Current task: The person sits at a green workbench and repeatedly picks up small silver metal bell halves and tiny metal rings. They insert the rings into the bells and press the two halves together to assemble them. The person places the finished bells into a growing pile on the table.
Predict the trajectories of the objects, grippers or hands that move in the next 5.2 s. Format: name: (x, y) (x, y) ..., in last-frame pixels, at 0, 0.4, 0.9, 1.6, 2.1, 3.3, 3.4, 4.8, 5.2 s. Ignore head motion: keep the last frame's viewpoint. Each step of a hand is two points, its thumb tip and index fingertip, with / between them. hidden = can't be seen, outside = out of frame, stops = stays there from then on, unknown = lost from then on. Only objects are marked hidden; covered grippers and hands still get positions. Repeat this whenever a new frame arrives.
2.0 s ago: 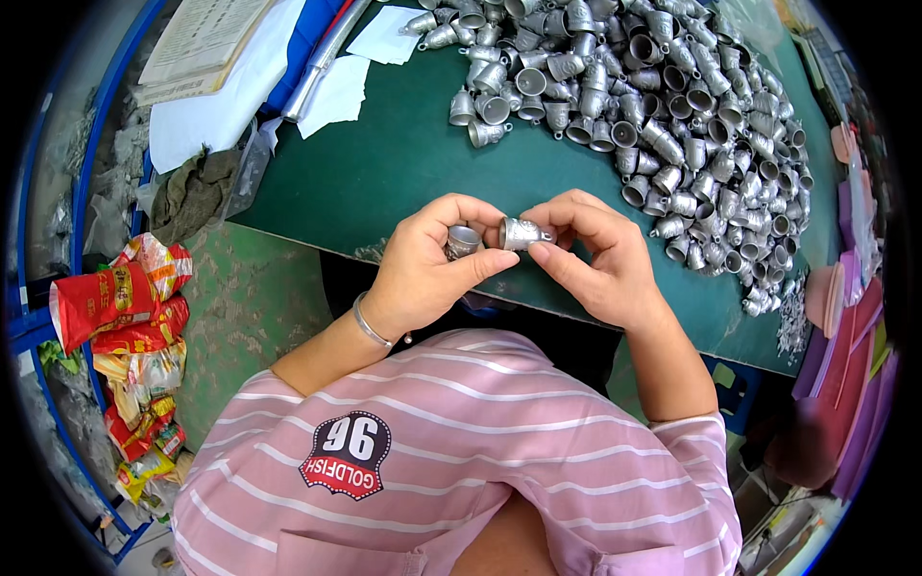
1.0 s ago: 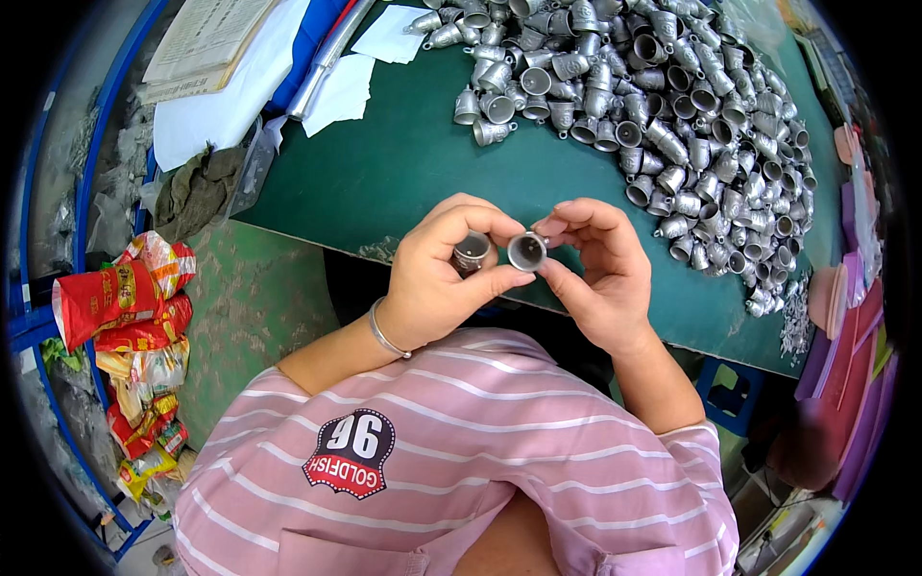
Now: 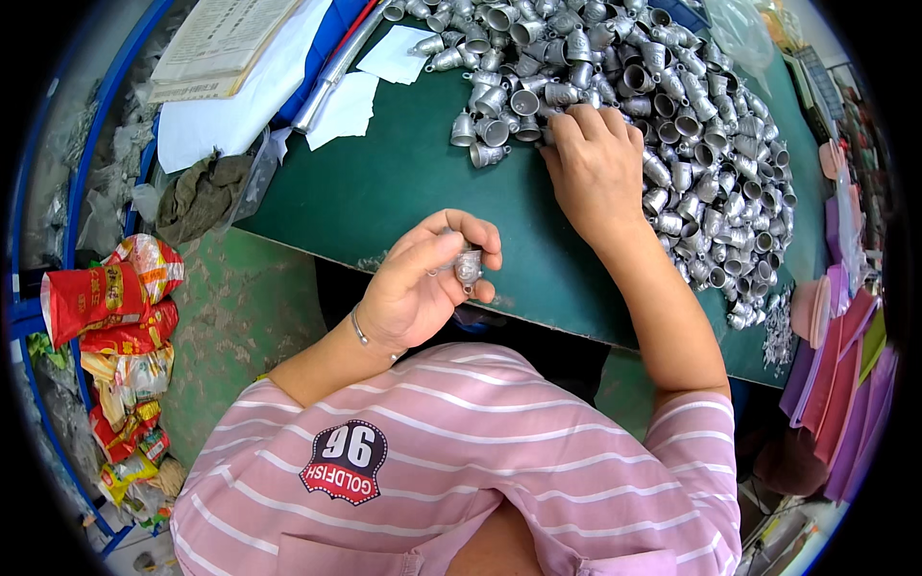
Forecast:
small silver metal bell: (552, 135) (528, 238) (525, 256) (527, 255) (525, 259) hidden hidden hidden hidden
small silver metal bell: hidden hidden hidden hidden hidden (659, 174) (658, 177) (537, 278) (499, 252)
left hand: (456, 232)/(472, 240) (502, 267)/(499, 248) (506, 276)/(502, 259) (509, 278)/(506, 239) (507, 284)/(501, 240) (473, 248)/(485, 249) (477, 252)/(486, 252) (528, 301)/(528, 250) (486, 261)/(494, 210)
right hand: (553, 148)/(560, 135) (533, 256)/(550, 188) (525, 275)/(542, 243) (530, 270)/(543, 241) (531, 276)/(536, 248) (662, 187)/(669, 173) (659, 192)/(666, 175) (545, 295)/(563, 277) (612, 271)/(604, 254)

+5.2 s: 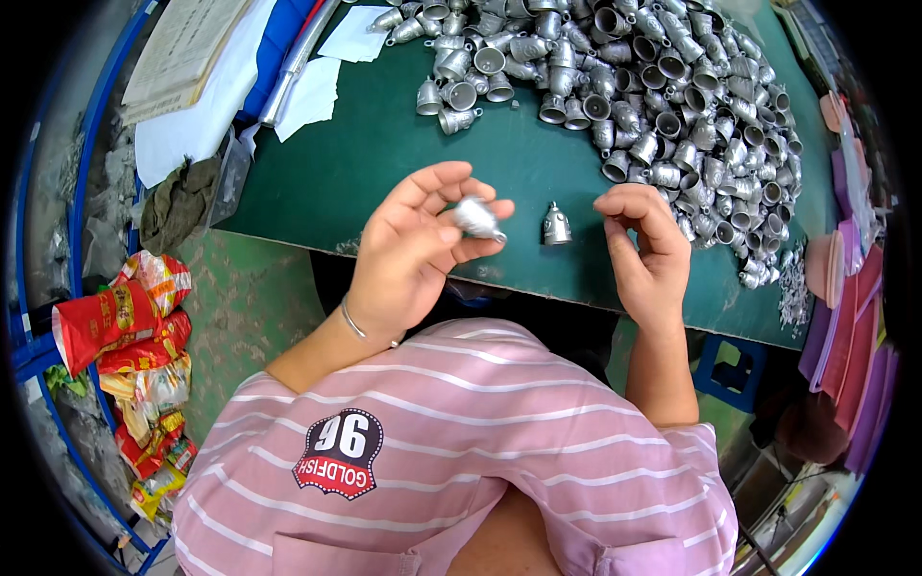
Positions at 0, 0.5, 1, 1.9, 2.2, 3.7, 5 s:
small silver metal bell: (477, 219) (470, 265) (460, 262) (465, 268) (466, 271) (445, 270) hidden
small silver metal bell: (556, 226) (533, 244) (530, 246) (529, 252) (530, 255) (513, 257) (464, 230)
left hand: (463, 230)/(468, 175) (517, 271)/(515, 220) (510, 272)/(508, 227) (517, 279)/(519, 241) (520, 280)/(518, 250) (503, 269)/(496, 228) (507, 254)/(509, 206)
right hand: (608, 232)/(597, 213) (538, 258)/(552, 228) (556, 242)/(557, 218) (550, 238)/(538, 237) (548, 234)/(538, 241) (535, 246)/(535, 242) (537, 209)/(534, 199)

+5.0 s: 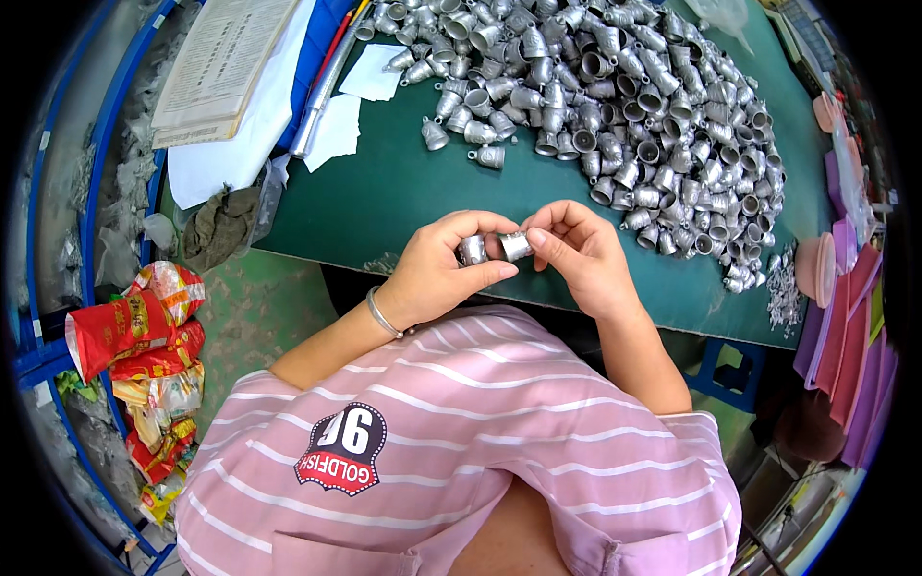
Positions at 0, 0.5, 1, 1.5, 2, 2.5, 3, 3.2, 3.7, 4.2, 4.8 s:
small silver metal bell: (471, 251) (477, 253) (476, 243) (480, 246) (477, 252) (459, 236) (455, 236) (454, 236) (459, 238) (461, 243) (465, 250)
small silver metal bell: (516, 245) (525, 249) (526, 242) (526, 243) (522, 256) (502, 232) (501, 230) (502, 230) (498, 231) (503, 237) (505, 244)
small silver metal bell: hidden hidden hidden hidden hidden hidden (517, 186) (534, 204) hidden hidden hidden
left hand: (507, 270)/(508, 229) (513, 272)/(509, 237) (512, 264)/(507, 224) (519, 267)/(512, 228) (520, 271)/(517, 240) (498, 252)/(489, 220) (498, 258)/(483, 221) (497, 257)/(483, 220) (506, 259)/(481, 227) (506, 266)/(485, 231) (506, 276)/(489, 240)
right hand: (532, 232)/(530, 223) (531, 261)/(540, 232) (542, 248)/(536, 229) (537, 260)/(547, 227) (531, 263)/(528, 237) (519, 199)/(511, 188) (529, 199)/(516, 171) (545, 214)/(532, 191) (521, 231)/(517, 210) (525, 237)/(521, 211) (523, 237)/(522, 223)

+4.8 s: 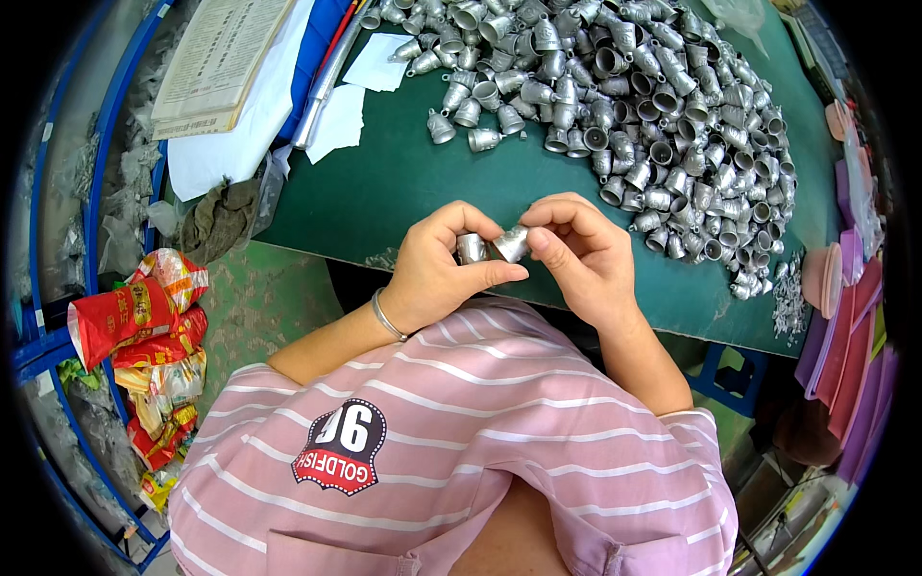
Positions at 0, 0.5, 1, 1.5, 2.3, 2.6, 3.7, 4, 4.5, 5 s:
small silver metal bell: (470, 248) (469, 247) (357, 322) hidden hidden hidden hidden hidden hidden hidden
small silver metal bell: (511, 243) (518, 248) (367, 296) hidden hidden hidden hidden hidden hidden hidden
small silver metal bell: hidden (549, 206) (549, 206) (567, 213) (530, 242) (542, 247) (392, 208) (423, 215) (462, 241) (454, 240)
small silver metal bell: (484, 140) (484, 140) (484, 140) (484, 140) (484, 140) (484, 140) (477, 134) (476, 185) (508, 237) (505, 234)
left hand: (511, 276)/(494, 238) (512, 274)/(506, 236) (350, 282)/(389, 275) (479, 218)/(493, 222) (507, 264)/(511, 243) (530, 265)/(535, 227) (425, 200)/(421, 200) (464, 225)/(459, 185) (498, 259)/(492, 223) (500, 259)/(493, 222)
right hand: (530, 238)/(529, 223) (531, 262)/(545, 240) (591, 221)/(587, 209) (568, 224)/(568, 197) (549, 234)/(550, 222) (549, 270)/(565, 232) (498, 153)/(484, 126) (492, 195)/(492, 176) (521, 221)/(512, 222) (527, 237)/(526, 216)

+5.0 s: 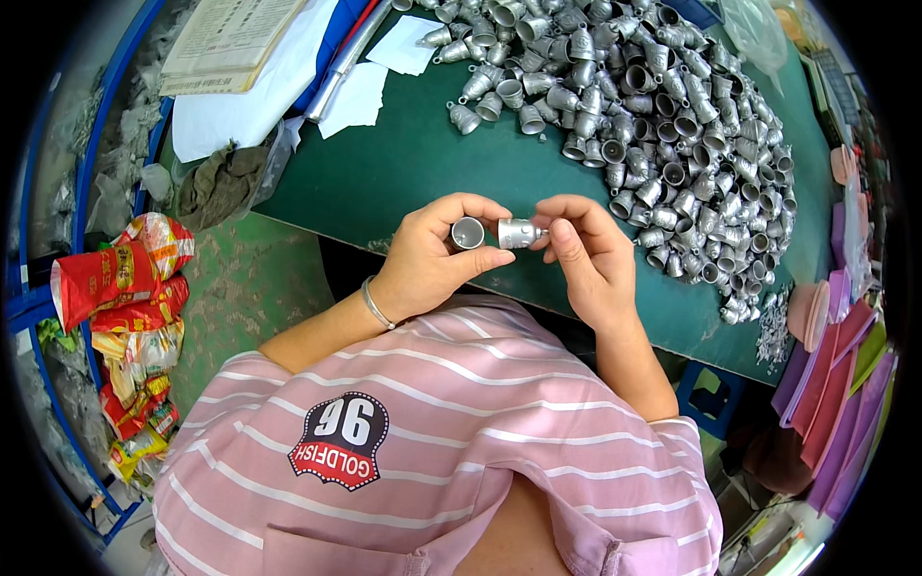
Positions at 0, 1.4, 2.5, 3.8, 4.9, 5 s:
small silver metal bell: (519, 233) (472, 228) (473, 236) (439, 236) (463, 237) (460, 239)
small silver metal bell: hidden (596, 144) (525, 229) (466, 229) (489, 230) (484, 230)
small silver metal bell: hidden hidden (568, 142) (572, 148) (533, 229) (530, 230)
left hand: (507, 258)/(504, 220) (475, 202)/(490, 212) (512, 256)/(511, 218) (460, 197)/(471, 196) (515, 252)/(516, 219) (511, 255)/(514, 218)
right hand: (537, 239)/(539, 218) (589, 154)/(604, 121) (538, 244)/(542, 223) (589, 166)/(571, 140) (547, 239)/(547, 205) (550, 228)/(543, 211)

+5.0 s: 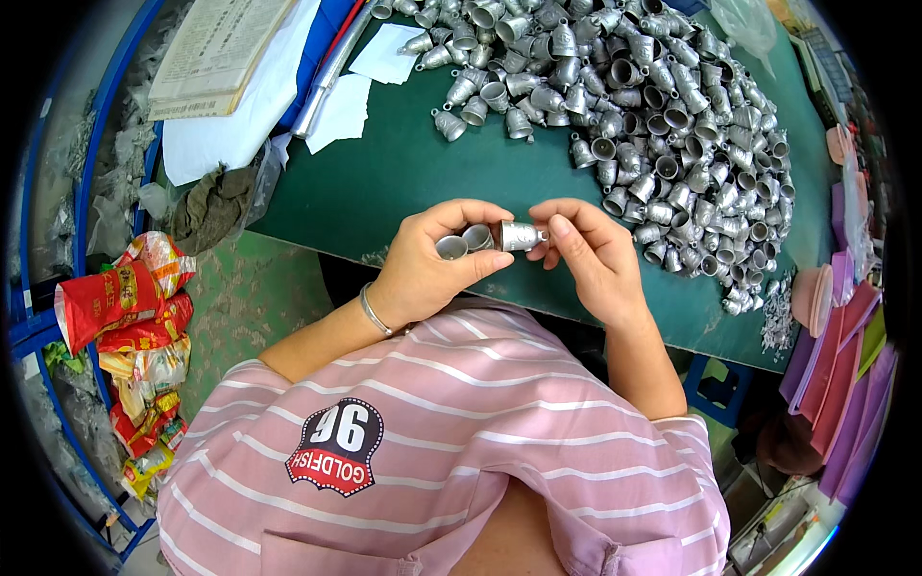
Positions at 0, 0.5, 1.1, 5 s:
small silver metal bell: (520, 236) (522, 239) (521, 255) hidden
right hand: (541, 231)/(534, 214) (533, 252)/(536, 222) (536, 258)/(532, 243) (592, 258)/(597, 228)

